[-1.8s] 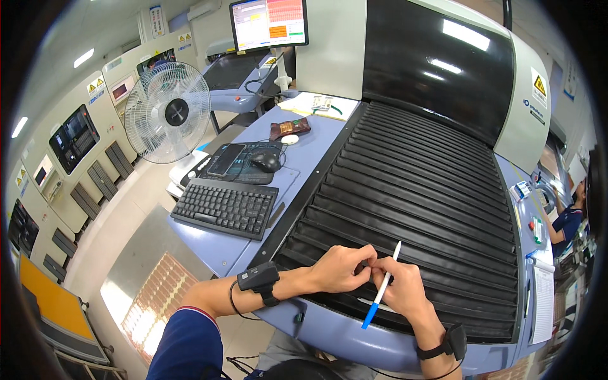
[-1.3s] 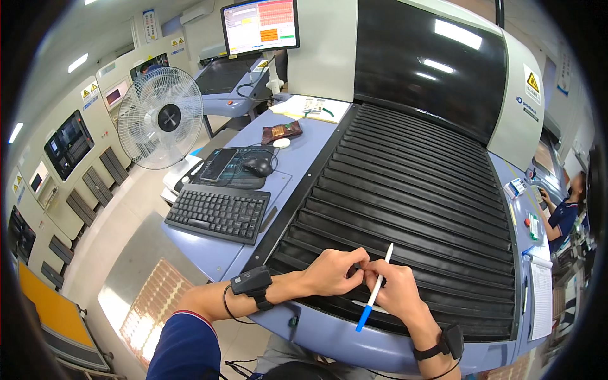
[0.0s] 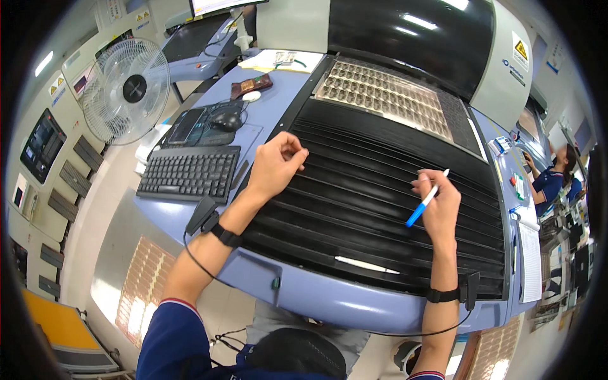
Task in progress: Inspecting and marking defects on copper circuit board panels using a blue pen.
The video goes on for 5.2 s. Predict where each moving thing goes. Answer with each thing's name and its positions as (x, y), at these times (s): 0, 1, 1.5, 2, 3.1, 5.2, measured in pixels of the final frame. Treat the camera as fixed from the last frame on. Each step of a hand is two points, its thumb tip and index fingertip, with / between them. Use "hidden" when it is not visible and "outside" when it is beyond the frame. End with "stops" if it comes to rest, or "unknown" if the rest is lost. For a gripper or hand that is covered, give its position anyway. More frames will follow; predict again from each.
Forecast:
white pen with blue cap: (427, 199) (416, 189) (479, 193) (394, 208) (380, 216) (370, 236)
copper circuit board panel: (388, 98) (385, 140) (440, 138) (384, 148) (383, 152) hidden
left hand: (304, 155)/(298, 153) (281, 126)/(283, 122) (350, 207)/(354, 156) (318, 181)/(307, 155) (284, 179)/(277, 167) (351, 210)/(349, 204)
right hand: (423, 174)/(420, 174) (409, 179)/(417, 167) (473, 159)/(463, 152) (388, 196)/(403, 176) (373, 210)/(388, 199) (358, 216)/(358, 204)

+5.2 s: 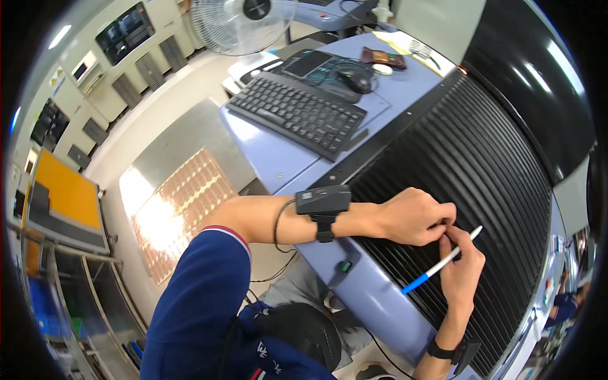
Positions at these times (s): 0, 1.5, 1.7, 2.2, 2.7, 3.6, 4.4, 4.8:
white pen with blue cap: (443, 262) (457, 259) (457, 260) (455, 260) (453, 260) (452, 260) (440, 258) (424, 256)
left hand: (441, 230)/(443, 223) (444, 228)/(443, 223) (443, 230)/(442, 224) (441, 230)/(442, 224) (441, 229)/(442, 222) (443, 230)/(442, 222) (437, 229)/(438, 220) (425, 230)/(429, 222)
right hand: (443, 239)/(449, 228) (453, 233)/(455, 224) (454, 234)/(455, 226) (453, 235)/(456, 225) (452, 235)/(455, 225) (451, 233)/(454, 223) (441, 236)/(443, 228) (432, 242)/(431, 234)

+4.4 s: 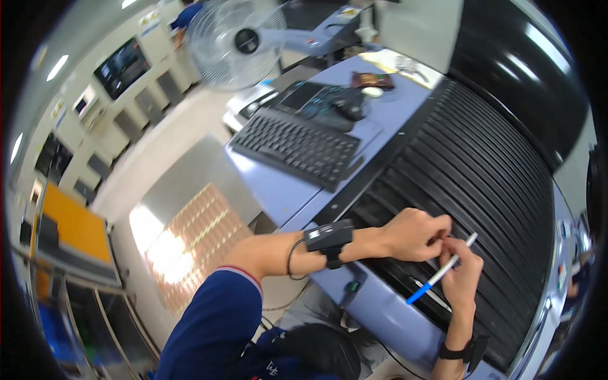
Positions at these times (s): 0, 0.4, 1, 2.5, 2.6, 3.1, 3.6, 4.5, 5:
white pen with blue cap: (444, 270) (429, 269) (429, 271) (447, 268) (456, 268) (489, 255) (508, 262) (492, 256) (493, 354)
copper circuit board panel: hidden hidden hidden hidden hidden hidden (491, 135) (489, 185) (381, 210)
left hand: (438, 242)/(439, 234) (427, 245)/(430, 236) (427, 246)/(429, 239) (440, 241)/(440, 232) (447, 239)/(446, 229) (445, 225)/(446, 221) (429, 183)/(423, 176) (414, 146)/(403, 125) (287, 242)/(284, 204)
right hand: (444, 249)/(444, 241) (435, 255)/(434, 248) (433, 257)/(437, 254) (447, 248)/(446, 240) (454, 243)/(453, 235) (486, 233)/(487, 221) (509, 243)/(510, 237) (492, 244)/(504, 235) (490, 336)/(476, 324)

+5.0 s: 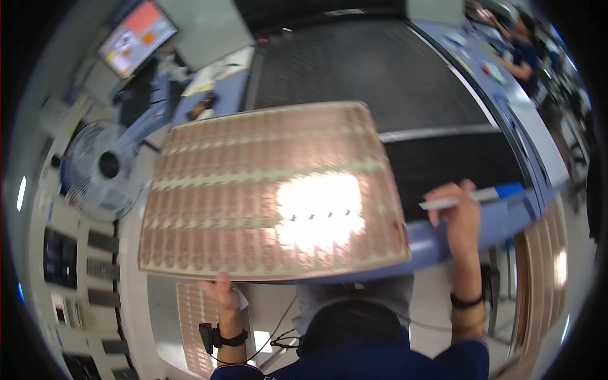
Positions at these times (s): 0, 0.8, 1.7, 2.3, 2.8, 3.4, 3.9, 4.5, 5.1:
white pen with blue cap: (473, 197) (438, 190) (471, 197) (468, 189) (471, 189) (471, 188) (535, 228) (515, 319) hidden
copper circuit board panel: (268, 193) (288, 201) (234, 224) (209, 332) (210, 333) (208, 333) (204, 329) stops
left hand: (223, 274)/(205, 252) (209, 271)/(195, 252) (175, 311)/(162, 287) (240, 360)/(239, 357) (240, 360)/(243, 357) (242, 360)/(252, 355) (259, 363)/(254, 360) (168, 265)/(174, 259) (182, 228)/(193, 231)
right hand: (449, 188)/(426, 192) (404, 198)/(405, 200) (439, 186)/(437, 187) (434, 182)/(433, 183) (437, 182)/(435, 182) (437, 179)/(436, 180) (531, 221)/(526, 209) (522, 312)/(530, 306) unknown

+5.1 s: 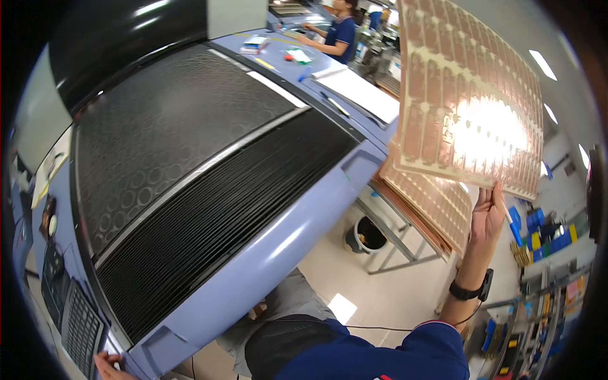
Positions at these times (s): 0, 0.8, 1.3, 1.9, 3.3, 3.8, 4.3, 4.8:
white pen with blue cap: (508, 218) (325, 237) (396, 205) (405, 193) (173, 217) (171, 219) (171, 223) (165, 230)
copper circuit board panel: (470, 100) (263, 76) (213, 90) (198, 102) (118, 172) (128, 166) (141, 159) (147, 156)
left hand: (94, 354)/(103, 351) (99, 355)/(110, 352) (104, 353)/(116, 352) (107, 354)/(119, 353) (102, 357)/(114, 356) (100, 356)/(112, 356) (92, 359)/(88, 359) (82, 355)/(77, 352)
right hand: (502, 186)/(496, 179) (289, 173)/(271, 162) (368, 169)/(362, 163) (378, 158)/(361, 146) (159, 228)/(155, 196) (160, 230)/(155, 200) (163, 235)/(156, 204) (159, 240)/(152, 206)

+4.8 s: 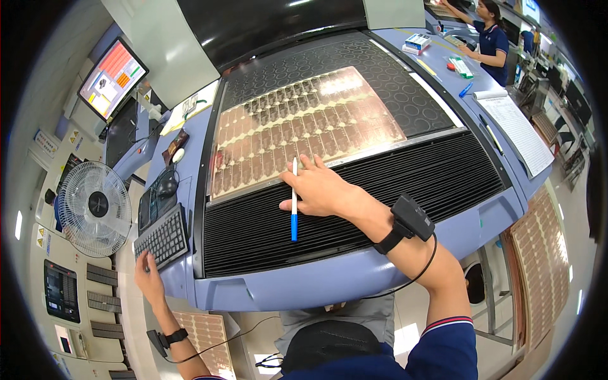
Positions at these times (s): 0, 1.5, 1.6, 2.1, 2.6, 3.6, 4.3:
white pen with blue cap: (295, 199) (305, 214) (305, 215) (307, 213) (309, 189) (331, 182) (328, 191)
left hand: (152, 254)/(149, 250) (268, 206)/(275, 191) (266, 213)/(276, 193) (263, 211)/(275, 207) (364, 243)/(363, 202) (292, 219)/(290, 214) (288, 218)/(287, 214)
right hand: (284, 205)/(291, 174) (292, 198)/(280, 187) (292, 197)/(281, 187) (289, 196)/(282, 187) (299, 203)/(278, 196) (294, 181)/(291, 179) (291, 194)/(287, 186)

